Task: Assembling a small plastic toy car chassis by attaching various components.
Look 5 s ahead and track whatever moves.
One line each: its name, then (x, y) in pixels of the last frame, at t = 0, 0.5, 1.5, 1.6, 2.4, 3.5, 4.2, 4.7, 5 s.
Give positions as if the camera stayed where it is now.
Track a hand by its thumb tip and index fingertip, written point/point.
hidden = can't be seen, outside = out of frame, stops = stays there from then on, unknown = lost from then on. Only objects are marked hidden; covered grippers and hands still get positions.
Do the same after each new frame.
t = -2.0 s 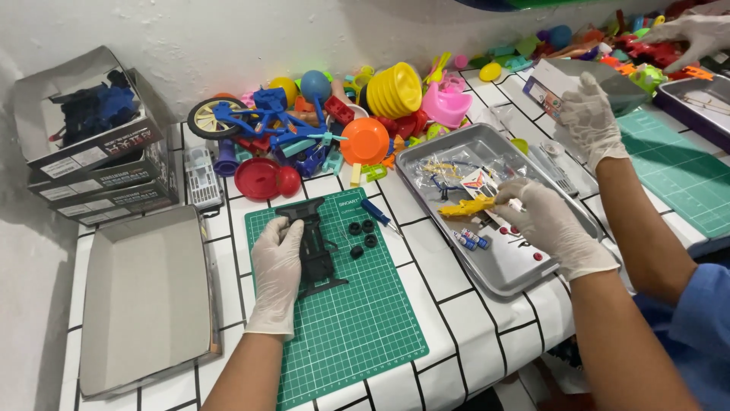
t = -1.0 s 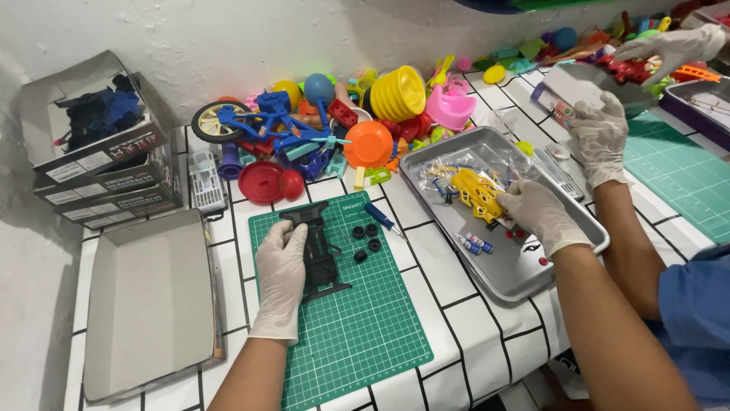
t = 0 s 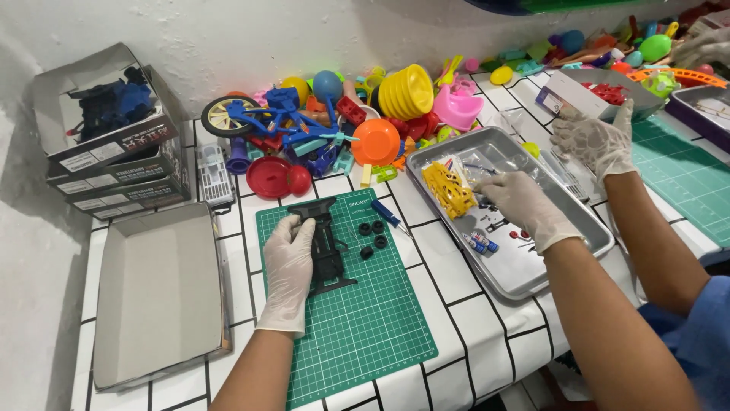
tiny metal fitting: hidden hidden (344, 200) (345, 206) (335, 214) hidden hidden hidden hidden
right hand: (481, 192)/(477, 188) (497, 214)/(494, 209) (346, 205)/(346, 195) (348, 208)/(347, 198) (336, 214)/(338, 212) (329, 219)/(325, 215) (325, 217)/(325, 217) (328, 219)/(329, 216) (331, 219)/(332, 217)

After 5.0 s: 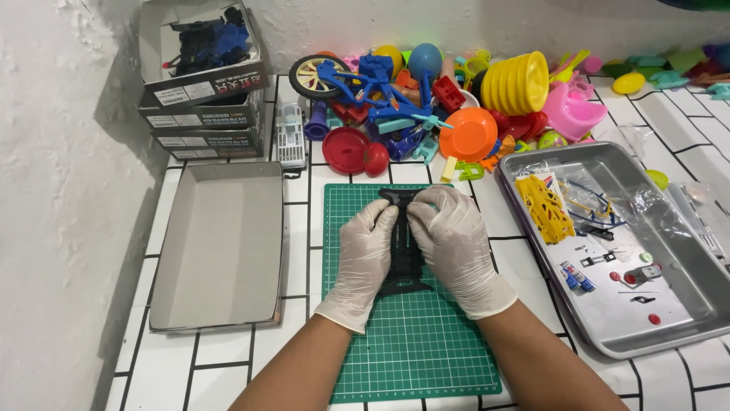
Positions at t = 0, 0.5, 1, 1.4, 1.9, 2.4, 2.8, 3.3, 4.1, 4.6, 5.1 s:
small brass contact piece: hidden hidden hidden hidden hidden hidden (611, 219) (436, 190) (427, 194) (426, 204) (425, 215)
left hand: (398, 203)/(397, 201) (397, 205)/(392, 202) (400, 204)/(396, 202) (399, 202)/(394, 201) (392, 206)/(388, 197) (390, 211)/(388, 198) (390, 209)/(388, 197) (391, 207)/(389, 197) (389, 208)/(389, 201) stops
right hand: (409, 212)/(410, 211) (410, 213)/(410, 212) (413, 216)/(412, 215) (419, 221)/(415, 205) (639, 250)/(618, 240) (624, 252)/(610, 253) (619, 214)/(609, 201) (446, 189)/(442, 176) (452, 206)/(440, 179) (452, 248)/(441, 242) (449, 246)/(447, 245)

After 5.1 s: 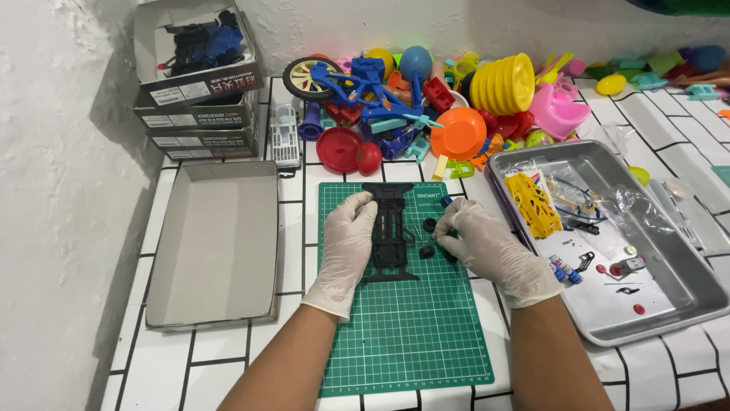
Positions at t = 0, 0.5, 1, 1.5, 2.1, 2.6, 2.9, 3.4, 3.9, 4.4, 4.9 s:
black toy car chassis: (389, 232) (389, 232) (389, 236) (395, 241) (394, 242) stops
small brass contact piece: (415, 211) (414, 221) (409, 213) (402, 208) stops
left hand: (375, 204)/(375, 196) (376, 203)/(375, 195) (375, 210)/(371, 202) (399, 215)/(399, 205) (398, 210)/(399, 206) (399, 210)/(399, 207) (399, 211)/(401, 209) (398, 208)/(398, 208) (399, 211)/(398, 211) stops
right hand: (439, 241)/(437, 241) (414, 225)/(412, 213) (410, 214)/(409, 206) (406, 211)/(407, 203) (404, 211)/(403, 205) (404, 207)/(402, 204) (404, 208)/(401, 206) (404, 207)/(401, 204) (404, 210)/(404, 209) stops

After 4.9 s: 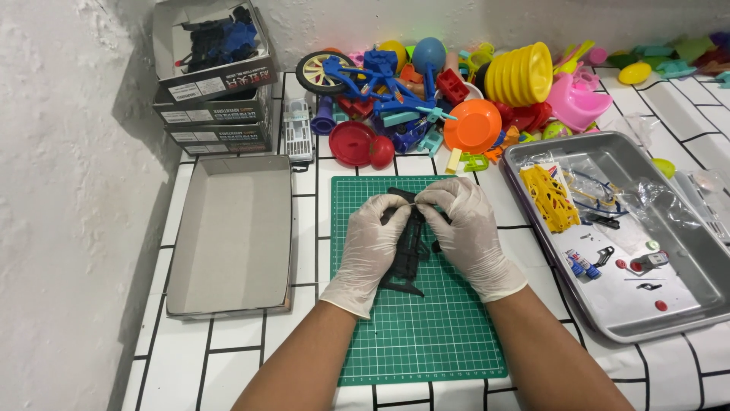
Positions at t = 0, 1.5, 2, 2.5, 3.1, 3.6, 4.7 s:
left hand: (413, 208)/(411, 206) (413, 208)/(409, 206) (411, 209)/(412, 199) (400, 209)/(398, 189) (402, 209)/(396, 195) (396, 205)/(387, 198) (400, 209)/(385, 200)
right hand: (418, 203)/(419, 202) (417, 205)/(418, 204) (426, 199)/(427, 199) (423, 206)/(423, 204) (421, 207)/(421, 206) (415, 215)/(414, 203) (413, 215)/(418, 178)

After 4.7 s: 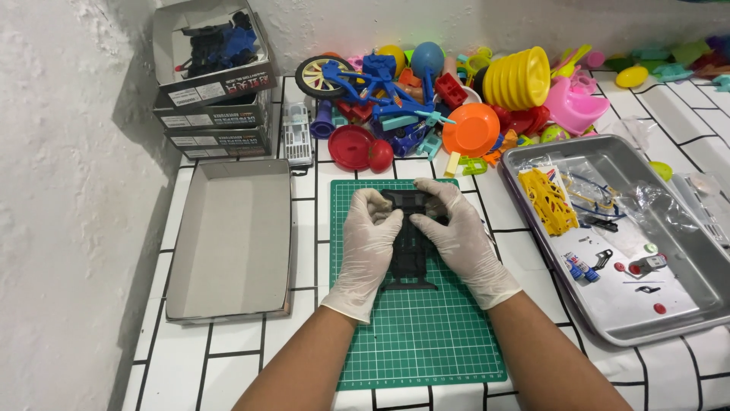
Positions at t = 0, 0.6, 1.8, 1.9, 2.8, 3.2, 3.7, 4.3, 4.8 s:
left hand: (398, 213)/(384, 203) (400, 214)/(383, 204) (403, 210)/(391, 201) (404, 211)/(390, 201) (398, 212)/(384, 200) (398, 209)/(383, 200) (393, 209)/(385, 199) (405, 207)/(409, 206) (406, 208)/(408, 210)
right hand: (411, 219)/(416, 182) (410, 218)/(415, 182) (417, 209)/(426, 169) stops

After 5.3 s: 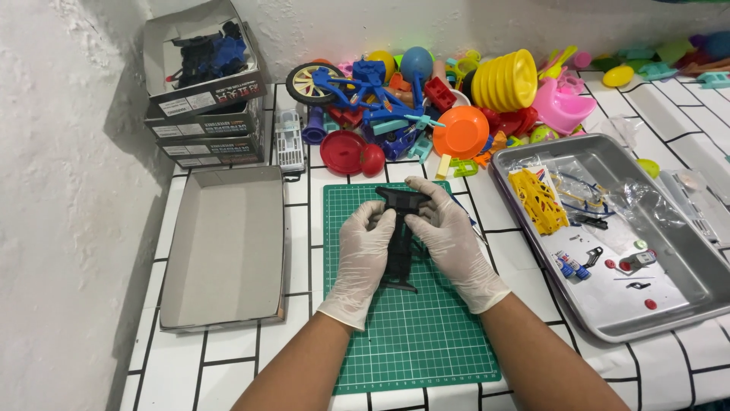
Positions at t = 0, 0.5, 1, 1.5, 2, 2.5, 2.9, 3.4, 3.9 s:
left hand: (396, 211)/(398, 213) (401, 214)/(399, 214) (399, 219)/(397, 219) (397, 217)/(394, 217) (396, 217)/(393, 215) (395, 215)/(391, 213) stops
right hand: (405, 220)/(411, 176) (405, 222)/(409, 176) (406, 223)/(408, 176) (426, 204)/(425, 173) (442, 184)/(438, 190) (446, 186)/(446, 207) (441, 195)/(438, 199) (454, 201)/(451, 198) (594, 216)/(590, 205)

